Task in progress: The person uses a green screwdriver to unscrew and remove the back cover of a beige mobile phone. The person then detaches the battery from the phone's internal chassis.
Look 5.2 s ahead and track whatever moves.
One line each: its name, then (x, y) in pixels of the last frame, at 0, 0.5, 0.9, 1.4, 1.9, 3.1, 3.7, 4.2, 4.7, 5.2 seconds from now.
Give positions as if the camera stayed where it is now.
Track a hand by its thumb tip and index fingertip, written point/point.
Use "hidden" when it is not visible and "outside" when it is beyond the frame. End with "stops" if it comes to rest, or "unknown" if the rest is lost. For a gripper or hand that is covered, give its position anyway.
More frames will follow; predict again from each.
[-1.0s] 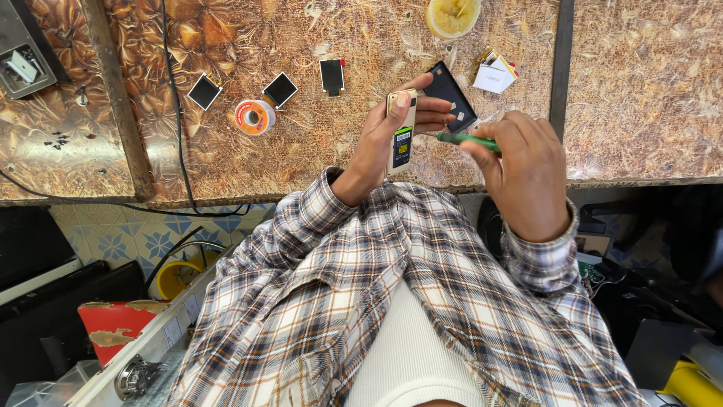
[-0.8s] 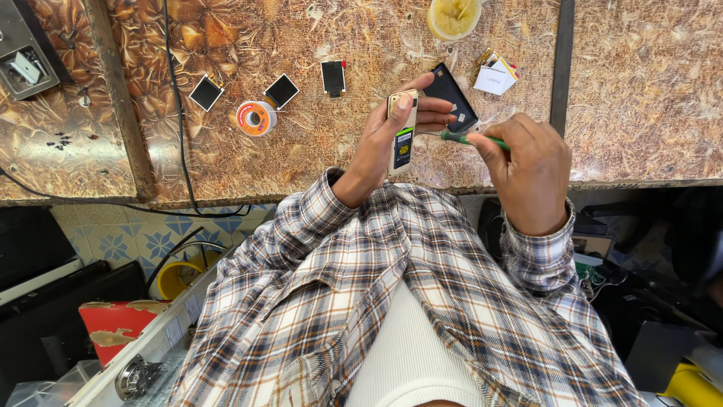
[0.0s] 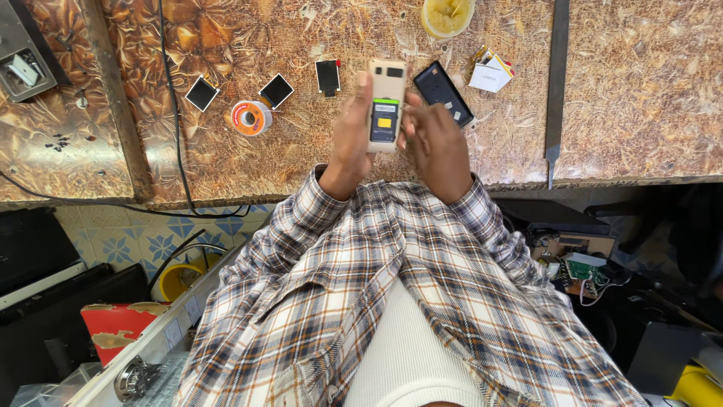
beige mobile phone: (386, 106) (402, 114) (386, 105) (366, 98) (369, 102) (376, 105) (390, 115) (390, 117) (397, 117) (397, 116)
black and green phone battery: (384, 121) (395, 134) (401, 144) (387, 157) (390, 151) (390, 151) hidden hidden hidden hidden
small SIM card: (448, 105) (448, 105) (448, 105) (448, 105) (448, 105) hidden (423, 125) (404, 127) hidden hidden
left hand: (366, 80)/(407, 70) (385, 95)/(419, 111) (362, 78)/(404, 67) (336, 71)/(388, 55) (341, 74)/(390, 60) (350, 77)/(397, 67) (367, 86)/(418, 80) (371, 87)/(420, 82) (383, 89)/(423, 95) (381, 89)/(422, 92)
right hand: (409, 127)/(410, 116) (410, 119)/(408, 119) (408, 151)/(416, 130) (386, 162)/(393, 157) (451, 116)/(458, 113) (458, 102)/(452, 94) (436, 127)/(431, 126) (406, 133)/(407, 127) (398, 128)/(391, 123) (392, 125)/(388, 123)

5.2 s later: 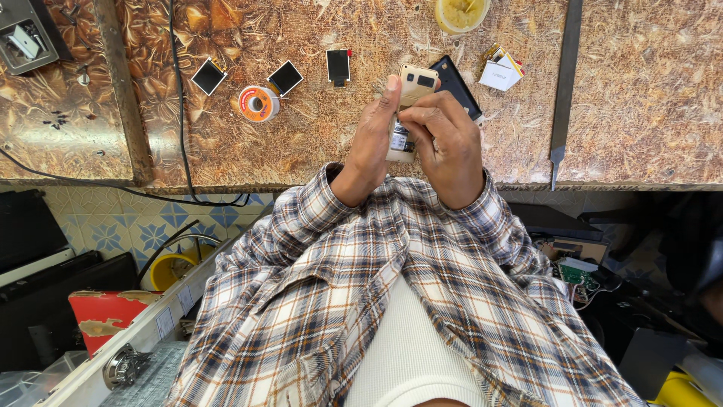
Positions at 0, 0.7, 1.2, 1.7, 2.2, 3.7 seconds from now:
right hand: (405, 117)/(401, 114) (406, 123)/(405, 104) (402, 123)/(401, 119) (403, 127)/(401, 116) (403, 128)/(403, 117) (408, 125)/(412, 126)

